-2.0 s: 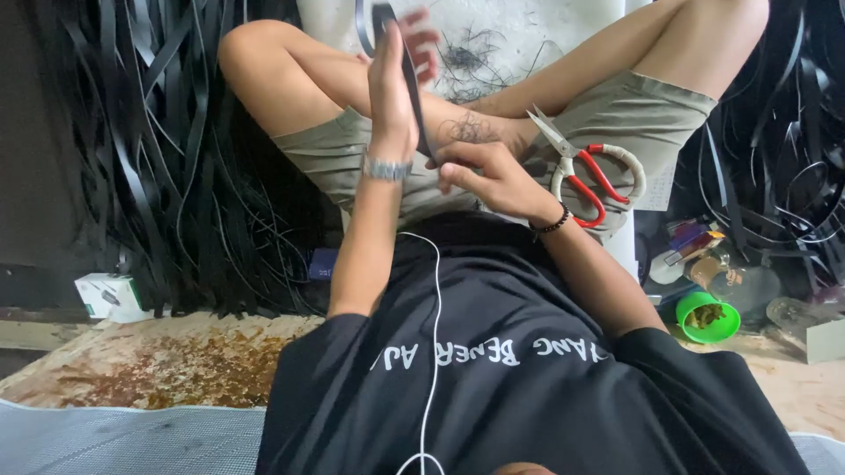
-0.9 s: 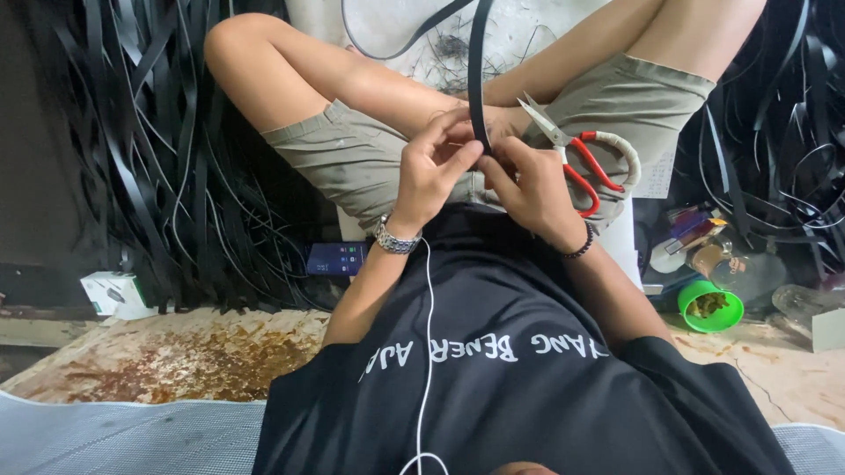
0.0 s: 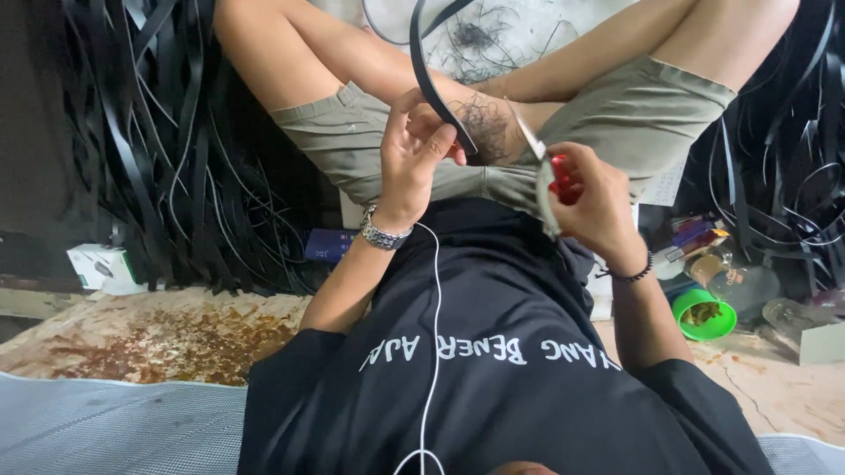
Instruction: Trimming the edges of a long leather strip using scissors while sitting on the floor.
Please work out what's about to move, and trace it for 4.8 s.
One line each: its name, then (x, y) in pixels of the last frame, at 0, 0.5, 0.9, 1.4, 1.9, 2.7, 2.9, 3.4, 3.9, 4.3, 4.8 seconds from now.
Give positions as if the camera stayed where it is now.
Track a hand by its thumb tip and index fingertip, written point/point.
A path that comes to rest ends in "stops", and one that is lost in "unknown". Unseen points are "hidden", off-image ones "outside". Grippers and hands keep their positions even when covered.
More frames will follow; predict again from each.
long black leather strip: (416, 37) (430, 52) (432, 55) (444, 59) (452, 65) (448, 77) (445, 77) (457, 83) (452, 88) stops
scissors with red and white handles: (544, 169) (513, 199) (515, 194) (515, 193) (515, 194) (515, 204) (514, 206) (513, 200) stops
left hand: (452, 133)/(436, 87) (467, 153)/(444, 116) (468, 153)/(444, 117) (472, 166)/(449, 124) (480, 172)/(461, 131) (467, 159)/(451, 124) (467, 160)/(450, 125) (476, 168)/(457, 129) (457, 148)/(452, 111) (468, 159)/(450, 122) (471, 164)/(448, 116)
right hand: (546, 194)/(551, 151) (483, 215)/(504, 178) (490, 203)/(514, 181) (493, 200)/(517, 183) (491, 200)/(516, 183) (498, 211)/(511, 193) (495, 211)/(512, 194) (500, 205)/(508, 186) (520, 201)/(514, 195) (518, 196)/(514, 188) (518, 199)/(514, 186)

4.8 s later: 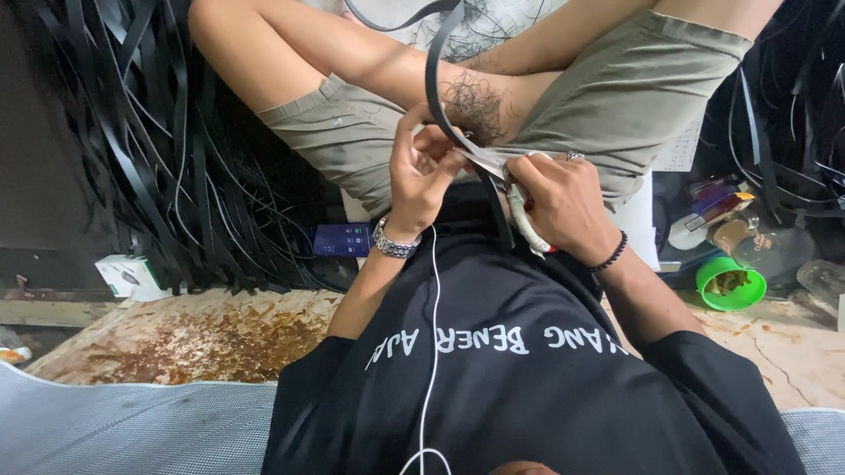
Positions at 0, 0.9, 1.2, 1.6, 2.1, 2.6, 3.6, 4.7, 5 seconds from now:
long black leather strip: (432, 77) (446, 80) (445, 85) (465, 86) (406, 85) (404, 97) (435, 103) (416, 100) (420, 110)
scissors with red and white handles: (511, 186) (532, 172) (528, 177) (530, 172) (571, 142) (540, 191) (515, 184) (555, 164) (532, 193)
left hand: (461, 153)/(435, 104) (472, 156)/(450, 112) (458, 144)/(451, 111) (479, 158)/(473, 128) (436, 125)/(420, 96) (438, 128)/(409, 95) (472, 154)/(445, 120) (443, 128)/(427, 99) (439, 125)/(416, 97)
right hand: (514, 186)/(508, 173) (506, 179)/(512, 179) (506, 182)/(510, 182) (507, 180)/(512, 179) (544, 142)/(543, 153) (520, 206)/(528, 175) (520, 179)/(518, 176) (528, 175)/(534, 179) (512, 198)/(524, 179)

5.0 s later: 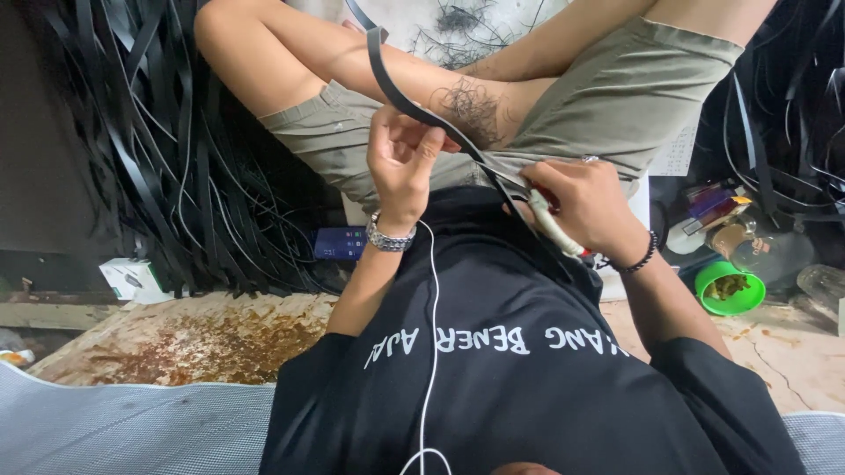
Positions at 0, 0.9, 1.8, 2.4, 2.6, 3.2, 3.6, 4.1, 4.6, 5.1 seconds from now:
long black leather strip: (420, 113) (432, 122) (450, 118) (437, 115) (445, 119) (440, 123) (441, 127) (442, 129) (458, 130) (449, 128)
scissors with red and white handles: (532, 195) (511, 180) (523, 157) (540, 168) (518, 183) (509, 180) (508, 180) (508, 179) (515, 172) (535, 166)
left hand: (439, 128)/(416, 101) (459, 146)/(432, 110) (466, 138)/(435, 99) (437, 120)/(415, 90) (447, 125)/(426, 98) (461, 140)/(434, 101) (465, 150)/(444, 111) (476, 157)/(453, 113) (485, 162)/(470, 123) (445, 135)/(417, 88)
right hand: (512, 201)/(524, 181) (499, 181)/(516, 174) (502, 161)/(514, 151) (522, 175)/(543, 157) (500, 190)/(516, 168) (500, 179)/(511, 169) (499, 179)/(514, 169) (505, 181)/(513, 171) (495, 177)/(508, 178) (516, 171)/(534, 163)

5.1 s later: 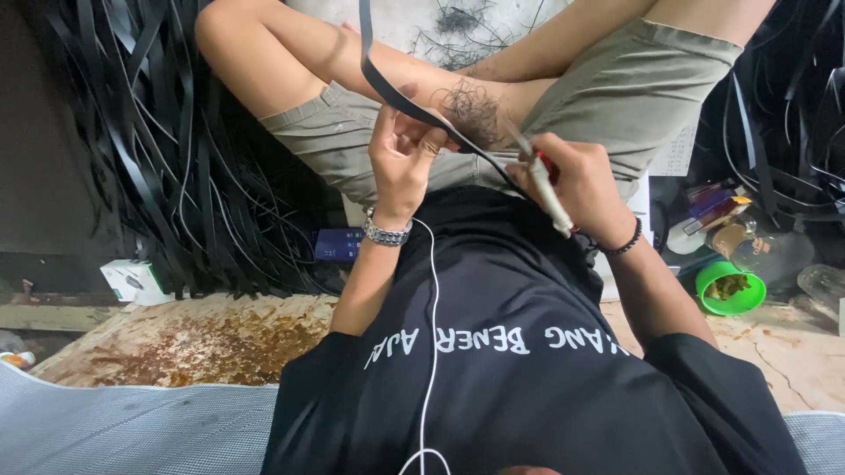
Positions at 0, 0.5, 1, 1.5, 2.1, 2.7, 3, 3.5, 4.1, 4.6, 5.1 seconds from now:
long black leather strip: (449, 128) (449, 130) (446, 132) (451, 135) (450, 133) (455, 132) (452, 135) (455, 137) (467, 142) (456, 130) (456, 134)
scissors with red and white handles: (535, 166) (512, 181) (510, 180) (516, 178) (541, 156) (510, 178) (509, 178) (510, 178) (518, 182) (512, 175) (509, 174)
left hand: (445, 135)/(416, 88) (461, 138)/(438, 101) (469, 149)/(442, 99) (473, 152)/(450, 101) (438, 126)/(411, 75) (457, 139)/(426, 94) (464, 146)/(439, 100) (473, 154)/(449, 103) (453, 132)/(431, 84) (455, 136)/(422, 92) (467, 146)/(435, 100)
right hand: (516, 171)/(534, 163) (502, 175)/(517, 171) (501, 180)/(516, 172) (505, 183)/(518, 178) (515, 167)/(525, 171) (512, 176)/(518, 175) (504, 174)/(518, 174) (506, 178)/(517, 175) (501, 188)/(509, 178) (498, 180)/(509, 158) (506, 172)/(511, 163)

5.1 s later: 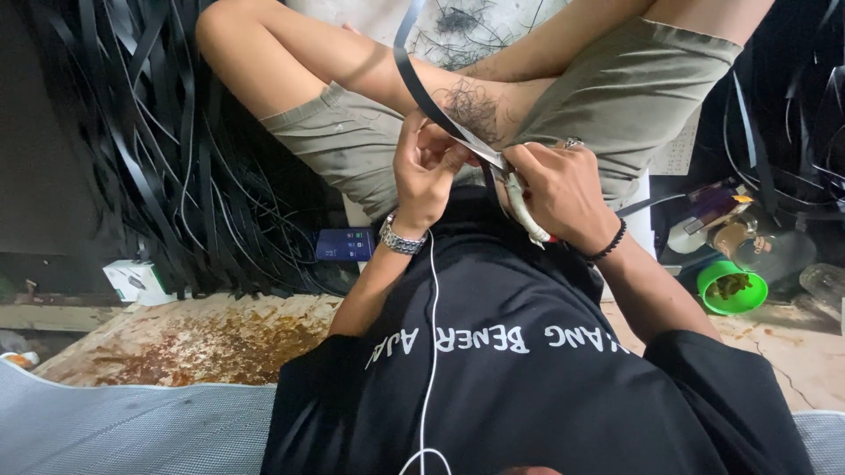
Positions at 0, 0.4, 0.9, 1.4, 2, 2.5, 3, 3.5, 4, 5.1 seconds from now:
long black leather strip: (457, 135) (460, 138) (465, 141) (473, 146) (469, 139) (465, 138) (466, 142) (481, 148) (478, 158) (487, 167)
scissors with red and white handles: (510, 175) (510, 176) (515, 175) (521, 183) (511, 179) (512, 176) (513, 176) (523, 166) (538, 170) (510, 175)
left hand: (468, 147)/(435, 101) (472, 154)/(440, 106) (475, 157)/(450, 110) (444, 127)/(428, 79) (455, 134)/(425, 94) (467, 147)/(438, 102) (474, 154)/(447, 109) (484, 161)/(461, 117) (445, 129)/(421, 79) (464, 145)/(439, 104)
right hand: (506, 173)/(512, 164) (517, 177)/(514, 170) (503, 181)/(513, 169) (508, 188)/(517, 183) (493, 186)/(505, 165) (499, 175)/(511, 163) (500, 178)/(516, 165) (496, 171)/(508, 173) (515, 178)/(522, 177) (516, 172)/(515, 171)

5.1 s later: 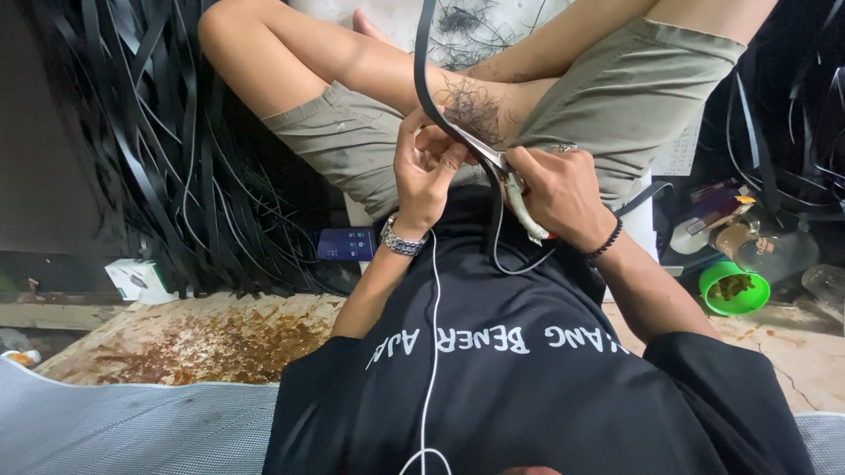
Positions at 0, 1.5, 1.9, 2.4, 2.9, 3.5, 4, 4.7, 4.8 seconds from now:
long black leather strip: (486, 168) (492, 169) (493, 179) (494, 180) (494, 180) (489, 169) (497, 182) (491, 188) (492, 188)
scissors with red and white handles: (510, 175) (531, 180) (510, 177) (509, 176) (531, 159) (517, 172) (514, 177) (509, 176) (508, 175)
left hand: (463, 146)/(438, 105) (438, 124)/(411, 78) (459, 139)/(435, 101) (469, 148)/(447, 108) (468, 147)/(450, 110) (442, 121)/(424, 75) (451, 131)/(421, 86) (468, 145)/(442, 101) (469, 147)/(444, 103)
right hand: (515, 172)/(514, 171) (514, 183)/(525, 168) (503, 178)/(513, 172) (508, 172)/(520, 174) (508, 160)/(523, 172) (497, 182)/(503, 175) (507, 178)/(514, 164) (496, 180)/(513, 167) (497, 174)/(513, 169)

